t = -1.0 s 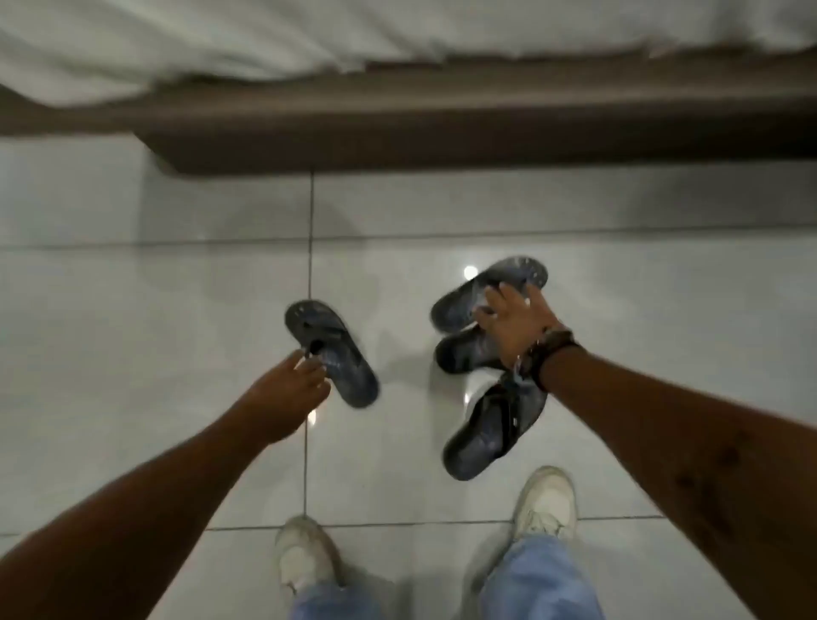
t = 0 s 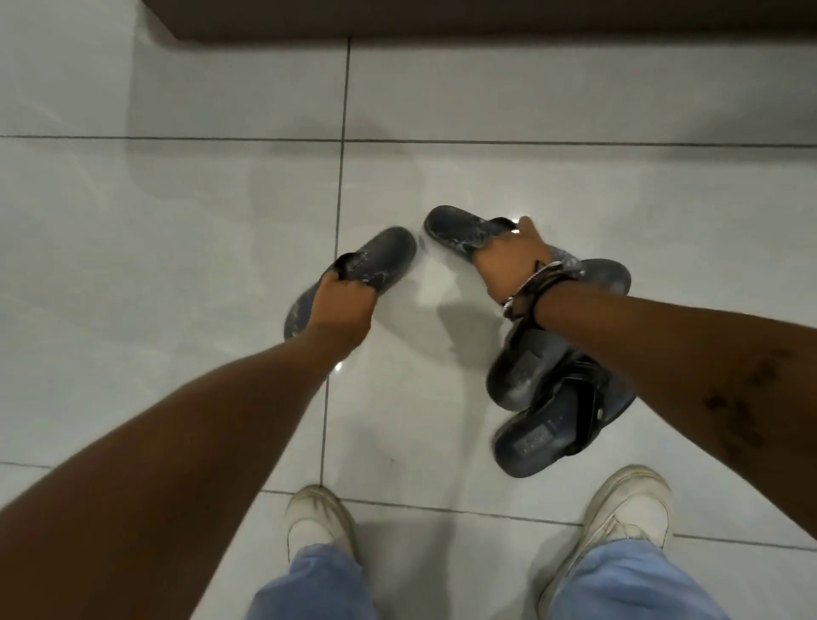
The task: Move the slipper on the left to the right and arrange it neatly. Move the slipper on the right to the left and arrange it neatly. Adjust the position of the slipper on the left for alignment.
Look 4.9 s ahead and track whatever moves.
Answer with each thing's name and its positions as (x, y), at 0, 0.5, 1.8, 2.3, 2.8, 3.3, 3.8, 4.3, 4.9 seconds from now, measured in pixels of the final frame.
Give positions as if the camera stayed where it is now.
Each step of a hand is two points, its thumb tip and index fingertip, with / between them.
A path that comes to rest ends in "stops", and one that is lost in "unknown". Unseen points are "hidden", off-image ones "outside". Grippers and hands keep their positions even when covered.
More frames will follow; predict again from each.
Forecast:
worn patterned flip-flop: (351, 281) (343, 310) (349, 313) (349, 313) (349, 313) (349, 313) (355, 306) (322, 248) (307, 218)
worn patterned flip-flop: (498, 245) (444, 313) (428, 313) (428, 313) (428, 313) (428, 313) (420, 316) (374, 263) (369, 227)
black flip-flop with metal badge: (564, 417) (564, 417) (561, 418) (587, 383) (651, 309) stops
black flip-flop with metal badge: (551, 336) (551, 336) (554, 331) (612, 289) (735, 311) (729, 319) stops
left hand: (358, 304)/(359, 294) (369, 314)/(367, 320) (597, 389)/(588, 404) (637, 366)/(619, 378) (677, 346)/(669, 340) (472, 302)/(446, 299) (395, 298)/(385, 309) (350, 244)/(342, 243) (353, 196)/(326, 206)
right hand: (496, 264)/(493, 274) (419, 308)/(419, 307) (589, 351)/(582, 343) (637, 329)/(636, 327) (716, 339)/(714, 343) (550, 350)/(539, 317) (474, 340)/(484, 292) (465, 336)/(481, 289) (462, 343)/(481, 290)

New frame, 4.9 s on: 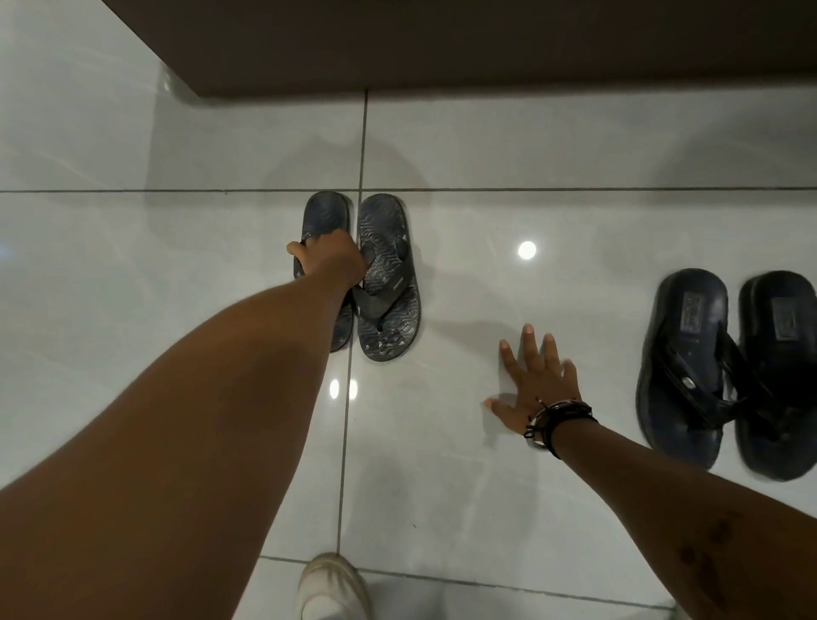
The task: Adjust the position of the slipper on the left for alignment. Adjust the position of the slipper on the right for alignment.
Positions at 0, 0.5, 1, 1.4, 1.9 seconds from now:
black flip-flop with metal badge: (686, 368) (686, 368) (686, 368) (686, 368) (727, 334)
black flip-flop with metal badge: (779, 373) (779, 373) (779, 373) (789, 372) (814, 344)
left hand: (371, 247)/(343, 257) (366, 248)/(342, 259) (542, 277)/(511, 240) (641, 336)/(598, 297) (641, 344)/(599, 298)
right hand: (487, 398)/(505, 340) (488, 402)/(504, 339) (624, 338)/(638, 314) (751, 391)/(761, 377) (799, 337)/(797, 340)

